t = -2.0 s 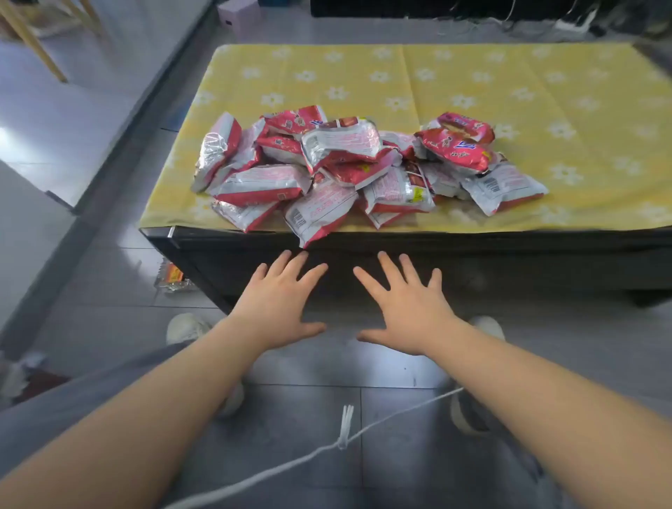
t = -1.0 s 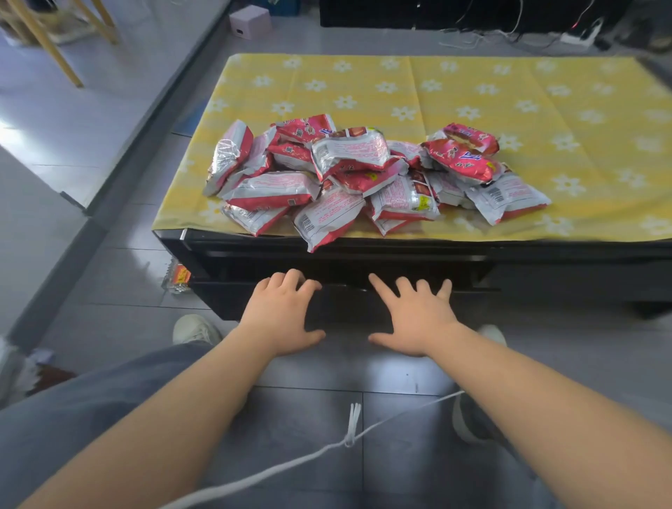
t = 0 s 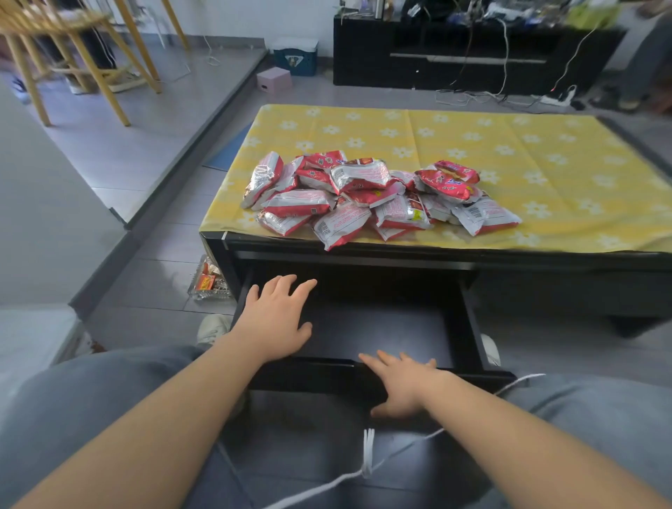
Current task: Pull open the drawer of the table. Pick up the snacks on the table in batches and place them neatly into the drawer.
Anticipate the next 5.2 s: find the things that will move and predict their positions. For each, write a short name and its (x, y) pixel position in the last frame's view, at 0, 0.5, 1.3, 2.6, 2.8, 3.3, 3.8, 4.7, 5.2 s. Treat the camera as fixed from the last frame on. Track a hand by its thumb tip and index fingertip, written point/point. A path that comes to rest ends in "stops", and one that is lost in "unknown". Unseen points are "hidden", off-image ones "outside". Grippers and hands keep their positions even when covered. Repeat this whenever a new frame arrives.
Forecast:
black wooden drawer: (357, 331) (358, 349) stops
pink and white snack packet: (297, 203) (297, 203) (297, 203) (311, 201) (312, 196) (300, 189) (290, 276) (297, 296) (314, 280)
pink and white snack packet: (359, 175) (359, 175) (359, 175) (346, 174) (346, 169) (371, 177) (333, 258) (336, 263) (331, 284)
left hand: (311, 319)/(312, 272) (313, 338)/(317, 290) (329, 345)/(330, 298) (310, 216)/(316, 181) (307, 204)/(316, 179) (292, 179)/(293, 185) (303, 214)/(325, 236) (304, 236)/(331, 259) (301, 255)/(331, 265)
right hand: (371, 414)/(362, 351) (377, 472)/(362, 389) (364, 367)/(377, 334) (348, 195)/(352, 157) (350, 183)/(354, 153) (390, 157)/(378, 166) (321, 255)/(329, 235) (351, 261)/(352, 214) (326, 253)/(331, 227)

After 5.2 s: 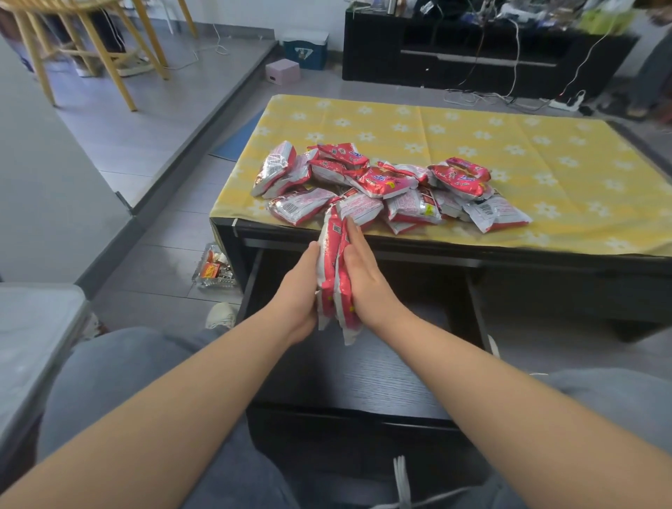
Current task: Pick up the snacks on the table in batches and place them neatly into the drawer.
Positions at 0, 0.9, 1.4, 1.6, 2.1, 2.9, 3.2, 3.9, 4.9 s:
pink and white snack packet: (328, 268) (307, 315) (296, 343) (282, 346) (232, 354) (254, 359) stops
pink and white snack packet: (344, 273) (325, 326) (315, 353) (304, 356) (257, 369) (269, 373) stops
pink and white snack packet: (360, 208) (360, 208) (360, 208) (360, 208) (360, 208) (360, 208) (360, 208) (367, 207) (319, 246)
pink and white snack packet: (384, 182) (384, 182) (384, 182) (384, 182) (384, 182) (384, 182) (384, 182) (374, 175) (345, 226)
left hand: (315, 243)/(344, 254) (323, 299)/(309, 302) (309, 326)/(306, 338) (297, 324)/(292, 336) (259, 322)/(250, 326) (307, 284)/(305, 264) (338, 249)/(332, 217) (358, 243)/(360, 188) (327, 221)/(332, 220)
right hand: (342, 241)/(345, 216) (325, 317)/(318, 287) (317, 366)/(324, 323) (307, 373)/(311, 323) (261, 380)/(255, 328) (341, 283)/(335, 254) (386, 212)/(383, 191) (397, 185)/(395, 170) (349, 254)/(341, 235)

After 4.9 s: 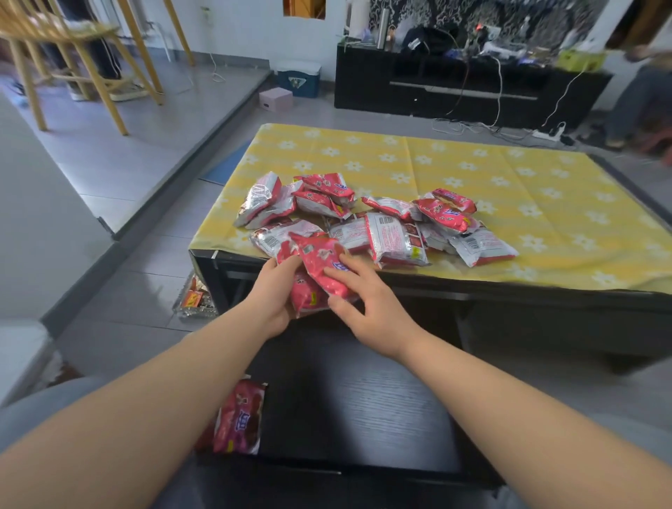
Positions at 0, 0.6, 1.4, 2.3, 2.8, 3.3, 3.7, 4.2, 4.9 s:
pink and white snack packet: (299, 283) (300, 337) (298, 333) (296, 344) (303, 380) (279, 423) (242, 439) (243, 432) (248, 414)
pink and white snack packet: (326, 264) (326, 314) (321, 319) (325, 335) (320, 379) (298, 425) (267, 438) (268, 429) (268, 420)
left hand: (308, 258)/(314, 255) (286, 279)/(301, 276) (297, 290)/(301, 290) (288, 298)/(291, 298) (306, 325)/(316, 346) (303, 372)/(299, 374) (281, 371)/(275, 362) (282, 363)/(277, 348) (326, 295)/(325, 270)
right hand: (328, 295)/(321, 274) (327, 345)/(328, 277) (342, 326)/(334, 291) (326, 313)/(323, 315) (299, 352)/(316, 341) (274, 409)/(284, 372) (240, 425)/(255, 403) (254, 407)/(285, 360) (365, 288)/(373, 249)

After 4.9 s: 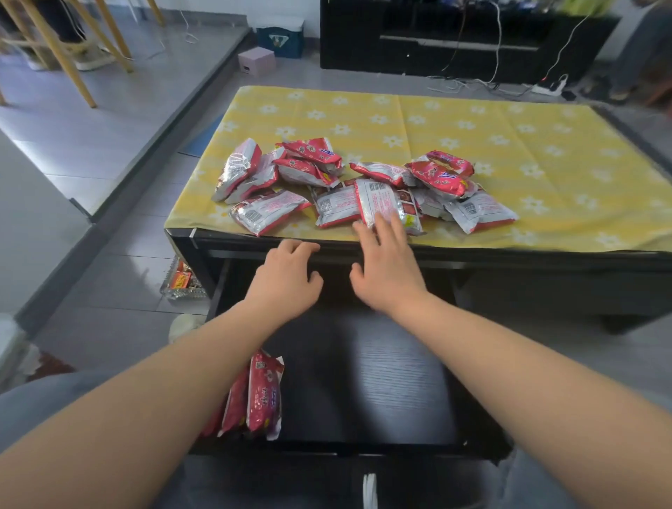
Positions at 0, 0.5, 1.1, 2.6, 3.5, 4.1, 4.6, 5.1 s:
pink and white snack packet: (269, 211) (293, 201) (291, 190) (294, 328) (278, 406) stops
pink and white snack packet: (386, 205) (380, 205) (392, 184) (315, 336) (296, 395) (302, 397) stops
pink and white snack packet: (336, 206) (336, 206) (336, 206) (336, 206) (336, 206) (336, 206) (336, 206) (367, 199)
left hand: (314, 270)/(313, 243) (292, 218)/(286, 187) (279, 204)/(284, 180) (314, 330)/(307, 324) (277, 359)/(271, 346) (292, 343)/(289, 322) (322, 285)/(322, 256) (349, 227)/(354, 194)
right hand: (356, 262)/(363, 219) (375, 235)/(388, 196) (401, 193)/(395, 190) (320, 341)/(307, 297) (289, 412)/(287, 346) (293, 394)/(303, 337) (376, 269)/(371, 230) (403, 198)/(395, 166)

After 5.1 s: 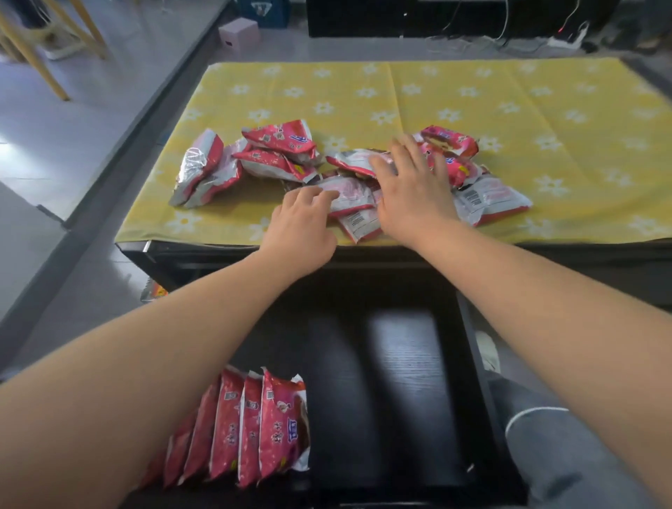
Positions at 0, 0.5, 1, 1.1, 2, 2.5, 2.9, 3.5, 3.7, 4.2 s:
pink and white snack packet: (344, 195) (345, 187) (307, 179) (296, 191) (257, 340) (295, 405) (306, 428) (300, 432) stops
pink and white snack packet: (357, 162) (357, 164) (389, 146) (398, 150) (286, 376) (321, 405) (330, 430) (324, 433) stops
left hand: (325, 231)/(330, 190) (323, 195)/(330, 164) (280, 175)/(290, 194) (266, 181)/(280, 201) (299, 385)/(298, 340) (315, 411)/(303, 377) (288, 386)/(288, 371) (286, 392)/(285, 355) (289, 383)/(290, 342) (330, 292)/(332, 255)
right hand: (388, 192)/(378, 153) (378, 177)/(371, 156) (438, 128)/(420, 144) (450, 134)/(429, 147) (277, 311)/(278, 320) (324, 391)/(313, 393) (311, 404)/(317, 411) (287, 412)/(330, 370) (300, 386)/(332, 347) (363, 262)/(367, 224)

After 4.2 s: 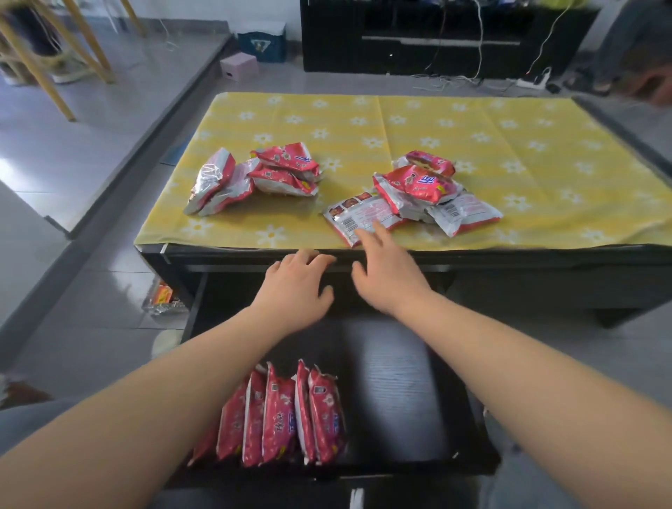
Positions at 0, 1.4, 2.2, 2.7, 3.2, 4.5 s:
pink and white snack packet: (360, 216) (342, 218) (236, 293) (216, 313) (207, 323) (192, 323)
pink and white snack packet: (419, 184) (382, 198) (263, 300) (236, 314) (220, 319) (206, 321)
left hand: (330, 285)/(331, 254) (321, 207)/(330, 200) (256, 275)/(265, 282) (227, 290)/(234, 307) (211, 312)/(202, 317) (281, 301)/(277, 268)
right hand: (358, 259)/(361, 229) (399, 186)/(388, 187) (244, 329)/(261, 268) (224, 330)/(233, 280) (213, 341)/(223, 302) (339, 294)/(330, 255)

